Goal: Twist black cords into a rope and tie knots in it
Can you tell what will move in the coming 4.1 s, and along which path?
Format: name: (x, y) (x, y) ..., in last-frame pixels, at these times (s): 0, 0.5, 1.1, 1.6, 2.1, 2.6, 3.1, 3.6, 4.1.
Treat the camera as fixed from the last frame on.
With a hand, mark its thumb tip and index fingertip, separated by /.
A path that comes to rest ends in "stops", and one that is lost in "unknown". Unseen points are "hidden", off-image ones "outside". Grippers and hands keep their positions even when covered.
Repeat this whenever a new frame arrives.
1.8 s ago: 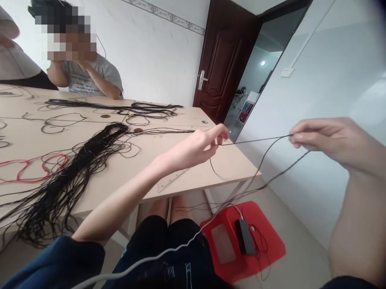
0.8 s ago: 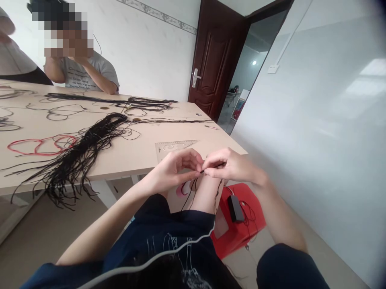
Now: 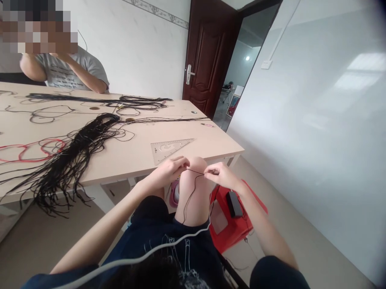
black twisted cord: (200, 174) (188, 176) (186, 175) (189, 174) (195, 172) (190, 173) (192, 170) (199, 174) (208, 177)
left hand: (184, 167)/(187, 170) (174, 171)/(174, 170) (183, 174)/(181, 171) (187, 173)/(189, 173) (186, 170)/(193, 173) (184, 169)/(187, 167) (190, 158)/(191, 159) (196, 162)/(195, 149) unknown
right hand: (205, 175)/(204, 180) (195, 175)/(199, 179) (193, 174)/(198, 177) (190, 176)/(197, 178) (194, 176)/(199, 177) (198, 174)/(204, 174) (199, 173)/(204, 173) (201, 175)/(204, 181) (218, 179)/(220, 186)

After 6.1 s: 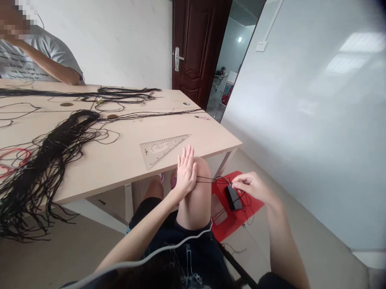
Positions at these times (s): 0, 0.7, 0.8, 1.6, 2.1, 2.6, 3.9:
black twisted cord: (216, 181) (198, 167) (194, 169) (186, 154) (190, 157) (181, 158) (177, 168)
left hand: (195, 163)/(194, 148) (198, 170)/(198, 169) (192, 173)/(192, 169) (175, 180)/(189, 183) (192, 219)/(179, 225) (212, 192)/(211, 199) (175, 164)/(178, 165)
right hand: (233, 184)/(234, 191) (203, 168)/(199, 174) (199, 169)/(195, 175) (187, 153)/(183, 158) (187, 151)/(184, 155) (181, 161)/(182, 167) (175, 168)/(181, 175)

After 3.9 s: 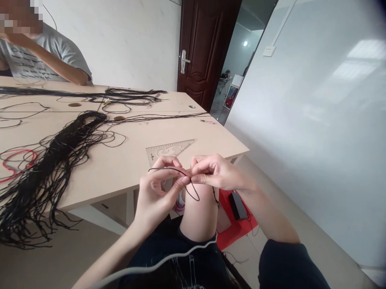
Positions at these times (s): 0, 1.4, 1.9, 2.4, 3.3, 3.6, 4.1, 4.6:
black twisted cord: (191, 181) (195, 177) (199, 171) (202, 170) (198, 176) (200, 172) (203, 170) (203, 177)
left hand: (189, 177)/(192, 178) (183, 169)/(183, 172) (184, 198)/(184, 190) (172, 214)/(183, 210) (204, 166)/(204, 174) (188, 151)/(189, 158) (199, 159)/(198, 168) (192, 183)/(196, 177)
right hand: (189, 182)/(194, 189) (199, 180)/(204, 187) (202, 173)/(208, 180) (207, 172)/(211, 179) (207, 176)/(203, 181) (209, 173)/(204, 177) (210, 173)/(207, 177) (211, 181)/(212, 185)

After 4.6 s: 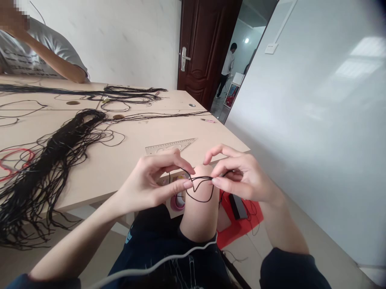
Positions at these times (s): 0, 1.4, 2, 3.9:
black twisted cord: (204, 179) (204, 185) (207, 179) (202, 169)
left hand: (192, 185)/(196, 179) (183, 185)/(183, 192) (207, 174)/(203, 182) (185, 180)/(198, 185)
right hand: (212, 183)/(213, 188) (214, 188)/(218, 196) (216, 183)/(218, 192) (206, 171)/(201, 174)

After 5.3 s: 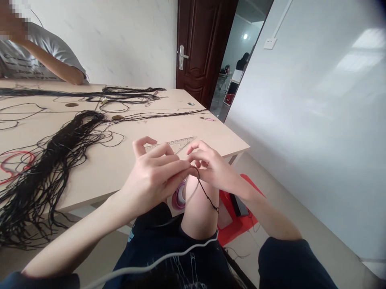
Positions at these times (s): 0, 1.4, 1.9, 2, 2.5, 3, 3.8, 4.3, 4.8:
black twisted cord: (197, 172) (195, 170) (200, 174) (200, 174) (200, 176) (200, 177) (201, 183) (202, 180) (196, 165)
left hand: (189, 169)/(190, 172) (174, 179)/(181, 183) (169, 183)/(179, 181) (165, 185)/(176, 183) (163, 168)/(167, 176) (163, 173)/(168, 181) unknown
right hand: (181, 171)/(185, 173) (200, 172)/(200, 177) (204, 176)/(203, 181) (205, 176)/(204, 182) (205, 178)/(204, 183) (206, 180)/(205, 185) (209, 184)/(204, 192) (210, 181)/(206, 188) (199, 170)/(195, 175)

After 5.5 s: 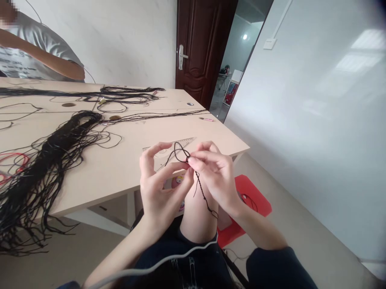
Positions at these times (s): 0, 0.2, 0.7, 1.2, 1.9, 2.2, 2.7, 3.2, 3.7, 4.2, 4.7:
black twisted cord: (189, 160) (190, 158) (193, 155) (194, 162) (194, 163) (192, 165) (193, 167) (196, 161) (197, 162) (195, 166) (196, 162)
left hand: (189, 169)/(189, 170) (185, 169)/(188, 170) (189, 172)/(190, 175) (178, 188)/(182, 182) (184, 161)/(185, 165) (187, 162)/(187, 166) (190, 163)/(183, 160) (195, 167)/(197, 166) (193, 171)/(196, 176) (189, 177)/(192, 187) (190, 162)/(194, 164)
right hand: (189, 161)/(184, 161) (190, 158)/(185, 159) (194, 155)/(190, 155) (194, 157)/(189, 158) (198, 165)/(192, 166) (196, 167)/(191, 168) (195, 165)/(191, 168) (199, 161)/(195, 164) (200, 162)/(196, 165) (200, 165)/(196, 172) (199, 163)/(195, 165)

